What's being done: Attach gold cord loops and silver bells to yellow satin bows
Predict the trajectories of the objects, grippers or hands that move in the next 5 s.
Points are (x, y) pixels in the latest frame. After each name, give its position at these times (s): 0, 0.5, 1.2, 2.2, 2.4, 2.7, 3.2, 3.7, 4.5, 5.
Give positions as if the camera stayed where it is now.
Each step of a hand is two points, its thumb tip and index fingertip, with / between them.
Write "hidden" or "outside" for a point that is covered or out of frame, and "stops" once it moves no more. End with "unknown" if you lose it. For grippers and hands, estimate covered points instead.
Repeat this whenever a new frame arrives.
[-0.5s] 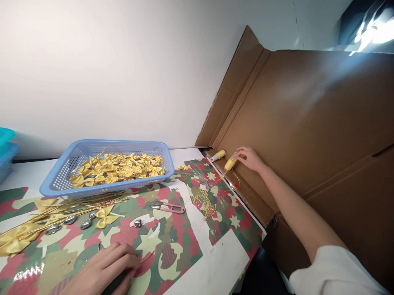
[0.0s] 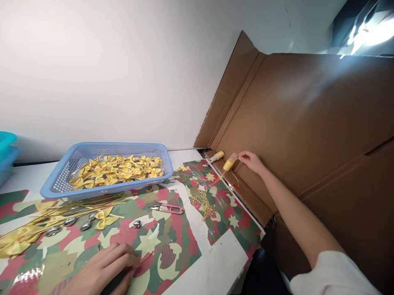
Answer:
needle with yellow thread: hidden (213, 161) (199, 191) (193, 187) (183, 183) (156, 167) outside (88, 140) (203, 186) (162, 165)

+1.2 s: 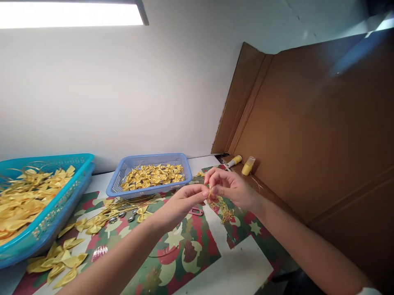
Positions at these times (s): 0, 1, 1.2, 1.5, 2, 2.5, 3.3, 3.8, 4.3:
needle with yellow thread: (209, 191) (204, 188) (196, 184) (175, 171) (75, 124) (132, 154) (213, 187) (180, 170) (205, 190)
left hand: (210, 191)/(213, 201) (196, 184)/(195, 194) (189, 178)/(187, 186) (168, 167)/(167, 173) (76, 124)/(82, 127) (130, 150)/(130, 155) (217, 194)/(207, 205) (179, 172)/(176, 172) (207, 191)/(202, 197)
right hand: (212, 190)/(214, 192) (224, 186)/(225, 191) (227, 186)/(228, 191) (228, 192)/(230, 196) (219, 237)/(222, 236) (210, 251)/(203, 251) (216, 200)/(205, 194) (246, 212)/(249, 227) (228, 211)/(227, 195)

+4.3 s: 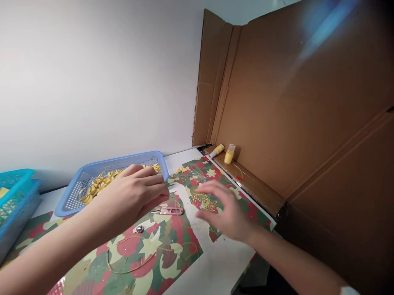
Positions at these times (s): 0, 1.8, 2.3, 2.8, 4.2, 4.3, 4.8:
needle with yellow thread: (169, 194) hidden hidden hidden hidden hidden (125, 283)
right hand: (197, 213)/(196, 195) (229, 148)/(227, 144) (228, 149)/(227, 145) (230, 152)/(232, 151) (188, 259)/(187, 270) (189, 257)/(187, 271) (123, 288)/outside

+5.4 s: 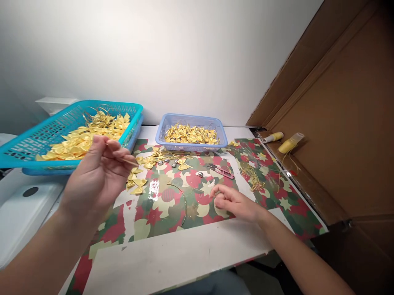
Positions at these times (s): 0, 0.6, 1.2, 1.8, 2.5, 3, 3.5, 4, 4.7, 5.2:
needle with yellow thread: (127, 161) (122, 162) (200, 92) (213, 184) (194, 178) (204, 176) (206, 172) (208, 168) (197, 178) (201, 174)
curved gold cord: (184, 196) (184, 196) (184, 196) hidden hidden hidden (190, 174) (194, 167) (188, 181) (189, 174)
left hand: (100, 137)/(104, 143) (114, 149)/(115, 159) (194, 98)/(195, 105) (213, 187)/(210, 196) (193, 176)/(192, 185) (188, 184)/(172, 195) (188, 179)/(186, 184) (193, 172)/(192, 167) (183, 169)/(180, 165) (184, 164)/(184, 168)
right hand: (213, 199)/(211, 200) (203, 195)/(199, 193) (222, 157)/(215, 180) unknown

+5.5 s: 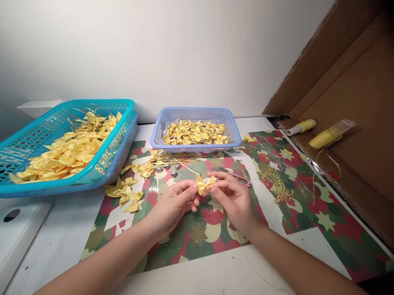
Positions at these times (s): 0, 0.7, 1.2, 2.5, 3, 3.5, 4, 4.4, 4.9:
yellow satin bow: (206, 185) (201, 190) (195, 192) (201, 197) (201, 198) (202, 197) (202, 204) (206, 203) (205, 206)
needle with yellow thread: (210, 190) (213, 195) (209, 196) (207, 199) (206, 200) (206, 199) (231, 189) (259, 179) (314, 158)
left hand: (202, 185)/(201, 193) (201, 193)/(195, 190) (199, 196)/(197, 184) (200, 201)/(202, 186) (201, 203)/(203, 187) (202, 203)/(202, 188) (207, 204)/(211, 191) (209, 205)/(213, 193) (207, 211)/(215, 199)
right hand: (213, 189)/(208, 192) (218, 193)/(214, 201) (215, 194)/(213, 204) (211, 198)/(215, 211) (210, 200)/(212, 212) (208, 195)/(208, 204) (207, 197)/(202, 202) (208, 200)/(205, 195) (309, 160)/(292, 169)

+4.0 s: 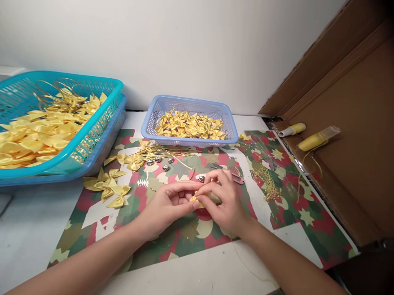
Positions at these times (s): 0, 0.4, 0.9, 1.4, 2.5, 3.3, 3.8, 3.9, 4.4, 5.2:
yellow satin bow: (197, 201) (202, 200) (199, 203) (201, 202) (201, 202) (201, 202) (201, 202) (201, 202) (199, 192) (202, 191)
silver bell: (201, 179) (201, 179) (201, 179) (202, 181) (210, 185) (211, 193) (212, 205) (213, 206) (216, 210) hidden
needle with yellow thread: (229, 187) (259, 178) (317, 161) (377, 174) (213, 186) (214, 185) (218, 189) (220, 190) (337, 204) (207, 195)
left hand: (201, 201)/(205, 187) (203, 202)/(207, 190) (200, 208)/(209, 196) (202, 195)/(210, 184) (210, 180)/(206, 190) (212, 185)/(215, 189) (216, 186)/(219, 190) (213, 187)/(217, 186) (197, 191)/(194, 192) (203, 195)/(198, 196)
right hand: (201, 193)/(196, 199) (202, 197)/(200, 191) (311, 161)/(294, 170) (392, 169)/(365, 178) (213, 189)/(209, 191) (211, 187)/(210, 191) (214, 190)/(212, 195) (217, 190)/(215, 195) (333, 209)/(311, 219) (209, 194)/(216, 209)

